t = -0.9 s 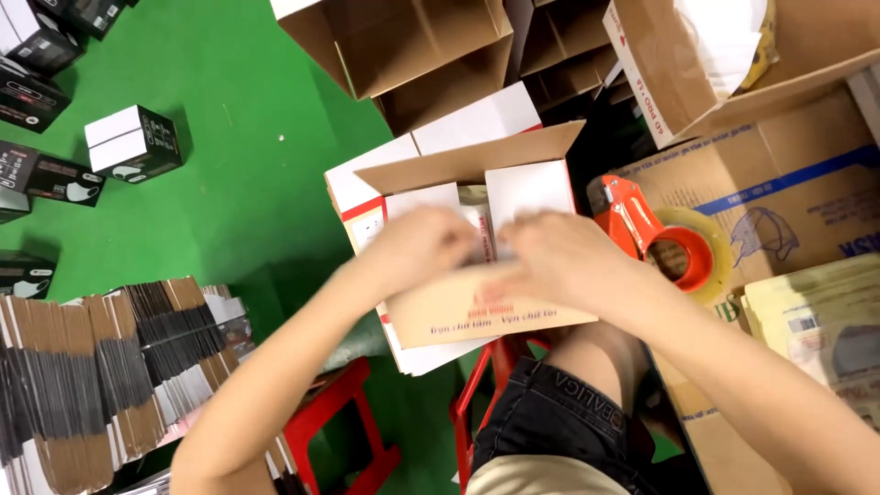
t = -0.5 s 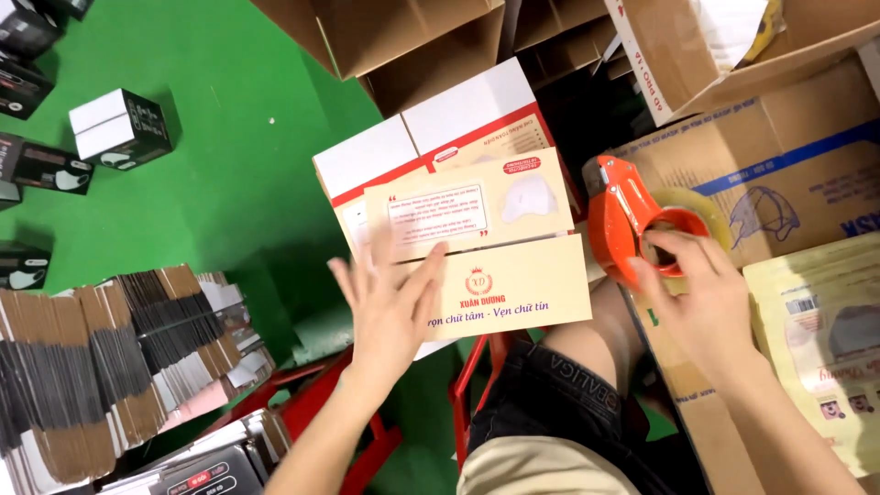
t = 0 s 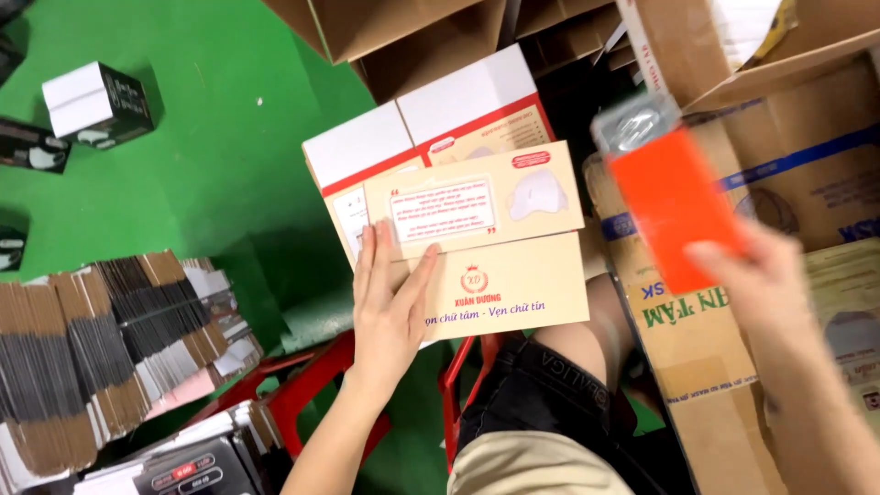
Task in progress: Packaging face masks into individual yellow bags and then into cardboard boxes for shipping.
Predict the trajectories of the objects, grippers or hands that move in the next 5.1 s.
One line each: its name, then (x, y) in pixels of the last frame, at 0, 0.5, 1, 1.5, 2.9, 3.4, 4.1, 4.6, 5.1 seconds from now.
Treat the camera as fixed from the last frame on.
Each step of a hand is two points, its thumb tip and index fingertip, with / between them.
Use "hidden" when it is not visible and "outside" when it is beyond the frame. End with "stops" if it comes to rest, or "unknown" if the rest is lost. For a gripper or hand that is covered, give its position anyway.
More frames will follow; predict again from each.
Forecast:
cream printed face mask box: (477, 242) (479, 247) (492, 253) (490, 247) (475, 248) (484, 236) (501, 229) (480, 251) (457, 241)
orange tape dispenser with tape roll: (674, 193) (493, 259) (521, 253) (692, 138) (637, 151) (492, 262) (498, 253) (727, 222) (639, 241)
left hand: (417, 281)/(432, 249) (422, 305)/(409, 269) (395, 277)/(391, 244) (436, 286)/(433, 247) (429, 285)/(430, 245) (348, 267)/(377, 262) (395, 261)/(389, 248) (421, 315)/(386, 226) (388, 242)/(371, 213)
right hand: (690, 250)/(687, 223) (544, 242)/(533, 233) (585, 234)/(565, 220) (866, 133)/(778, 118) (745, 167)/(682, 130) (536, 245)/(536, 235) (485, 257)/(547, 230) (722, 216)/(706, 192) (579, 243)/(636, 242)

